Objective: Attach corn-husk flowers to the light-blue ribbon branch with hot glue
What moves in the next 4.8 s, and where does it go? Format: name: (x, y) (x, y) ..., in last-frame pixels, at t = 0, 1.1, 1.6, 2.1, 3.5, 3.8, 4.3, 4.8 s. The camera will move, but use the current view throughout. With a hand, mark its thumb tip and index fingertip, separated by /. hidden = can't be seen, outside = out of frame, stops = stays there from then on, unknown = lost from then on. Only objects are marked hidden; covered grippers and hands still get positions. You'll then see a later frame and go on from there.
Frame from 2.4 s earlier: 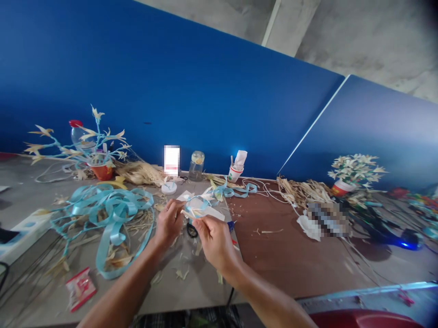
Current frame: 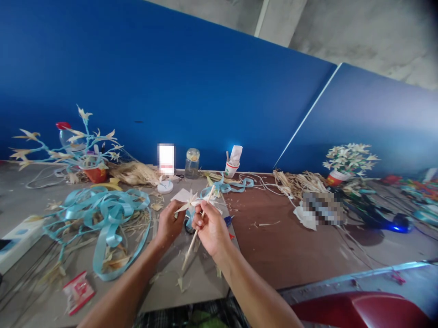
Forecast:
light-blue ribbon branch with corn-husk flowers: (190, 205) (191, 207) (192, 209) (191, 209) (187, 203) (187, 202) (175, 194) (169, 190)
thin wooden stick: (194, 240) (211, 210) (210, 207) (214, 196) (208, 204) (209, 203) (221, 224) (208, 219)
left hand: (183, 209)/(186, 209) (187, 209)/(189, 211) (185, 215)/(190, 213) (186, 214)/(190, 213) (184, 208)/(186, 208) (185, 208)/(186, 208) (176, 201)/(175, 204) (170, 197)/(167, 200)
right hand: (202, 204)/(202, 208) (196, 198)/(198, 195) (188, 200)/(198, 201) (198, 198)/(195, 195) (194, 196)/(196, 201) (195, 195)/(197, 200) (209, 209)/(209, 205) (195, 208)/(194, 207)

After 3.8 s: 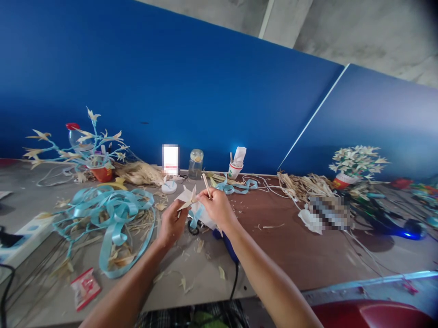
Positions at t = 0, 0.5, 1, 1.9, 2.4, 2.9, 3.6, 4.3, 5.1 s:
light-blue ribbon branch with corn-husk flowers: (190, 202) (179, 194) (172, 190) (175, 192) (174, 191) (177, 191) (179, 192) (181, 193) (183, 195)
thin wooden stick: (213, 204) (225, 225) (212, 219) (207, 231) (205, 224) (209, 218) (215, 207) stops
left hand: (188, 208)/(190, 208) (180, 201)/(178, 204) (173, 197)/(171, 200) (176, 197)/(173, 201) (175, 197)/(172, 201) (177, 198)/(174, 200) (180, 200)/(178, 202) (182, 201)/(181, 202) (186, 204)/(186, 201)
right hand: (199, 195)/(200, 200) (213, 210)/(213, 206) (199, 209)/(197, 208) (195, 217)/(196, 213) (201, 209)/(202, 202) (184, 209)/(184, 205) (183, 207)/(180, 200) (187, 207)/(182, 202) (185, 202)/(185, 206)

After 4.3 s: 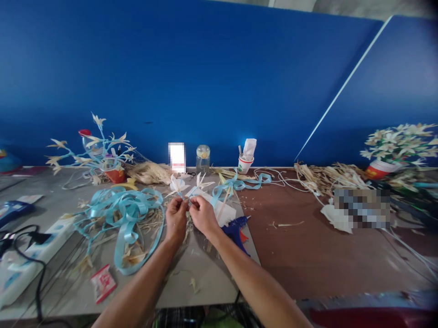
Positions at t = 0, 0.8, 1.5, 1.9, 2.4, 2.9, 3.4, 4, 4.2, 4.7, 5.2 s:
left hand: (188, 200)/(187, 201) (191, 203)/(192, 200) (193, 200)/(195, 198) (190, 200)/(191, 196) (190, 200)/(191, 197) (188, 200)/(189, 198) (187, 199)/(185, 201) (190, 200)/(191, 201) (191, 200)/(194, 199) (193, 202)/(192, 209) (192, 205)/(196, 202)
right hand: (194, 206)/(189, 201) (191, 201)/(192, 205) (194, 200)/(191, 204) (193, 200)/(193, 208) (194, 200)/(194, 208) (191, 202)/(193, 210) (192, 202)/(192, 208) (194, 203)/(191, 204) (194, 203)/(191, 205) (194, 205)/(192, 208) (192, 209)/(194, 208)

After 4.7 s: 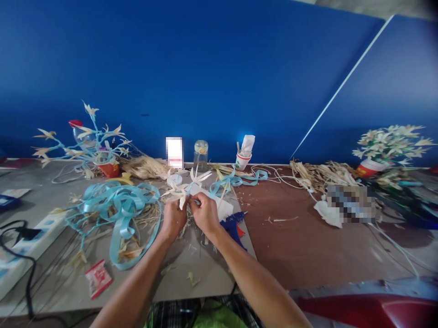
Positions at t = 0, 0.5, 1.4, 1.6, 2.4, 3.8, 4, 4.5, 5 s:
light-blue ribbon branch with corn-husk flowers: (186, 190) (189, 189) (185, 185) (185, 184) (184, 183) (182, 182) (181, 181) (166, 182) (170, 183)
left hand: (191, 197)/(190, 204) (190, 199)/(194, 197) (187, 195)/(185, 194) (186, 193)/(182, 193) (184, 192)/(180, 193) (185, 191)/(180, 192) (182, 191)/(178, 192) (171, 187)/(167, 189) (175, 189)/(172, 192)
right hand: (192, 200)/(190, 203) (191, 204)/(192, 202) (191, 198)/(192, 205) (193, 195)/(193, 202) (193, 196)/(199, 206) (202, 190)/(202, 196) (202, 186)/(202, 190) (184, 183)/(184, 187) (178, 193)/(177, 195)

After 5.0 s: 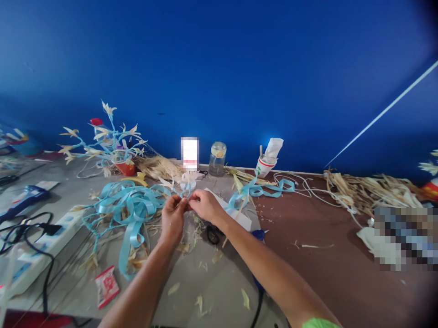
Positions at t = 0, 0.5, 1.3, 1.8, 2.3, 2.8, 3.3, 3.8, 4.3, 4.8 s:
light-blue ribbon branch with corn-husk flowers: (183, 190) (192, 192) (193, 202) (185, 208) (194, 197) (185, 209) (200, 197) stops
left hand: (188, 198)/(185, 201) (193, 200)/(188, 204) (195, 215)/(194, 219) (198, 222)/(201, 218) (203, 212)/(203, 208) (198, 222)/(200, 215) (206, 211)/(203, 211) (204, 215)/(206, 211) (208, 212)/(205, 217) (210, 213)/(204, 220)
right hand: (191, 202)/(189, 204) (194, 207)/(193, 208) (200, 222)/(198, 220) (199, 224)/(203, 225) (206, 214)/(205, 217) (200, 229)/(208, 225) (208, 215)/(210, 221) (206, 218)/(205, 222) (210, 224)/(208, 219) (214, 220)/(212, 229)

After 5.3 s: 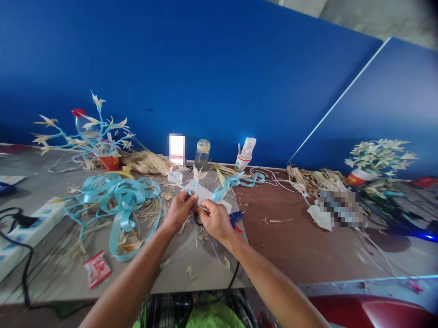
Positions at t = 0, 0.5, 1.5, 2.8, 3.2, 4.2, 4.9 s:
light-blue ribbon branch with corn-husk flowers: (193, 185) (195, 186) (190, 186) (193, 190) (194, 188) (192, 189) (204, 186)
left hand: (200, 196)/(194, 202) (199, 197)/(197, 199) (200, 198)/(199, 201) (206, 198)/(200, 209) (204, 201)/(203, 202) (205, 202)/(204, 204) (204, 201)/(203, 206)
right hand: (200, 209)/(198, 214) (200, 206)/(200, 211) (206, 203)/(208, 207) (207, 212)/(203, 213) (207, 208)/(206, 212) (205, 207)/(205, 211) (204, 206)/(203, 211)

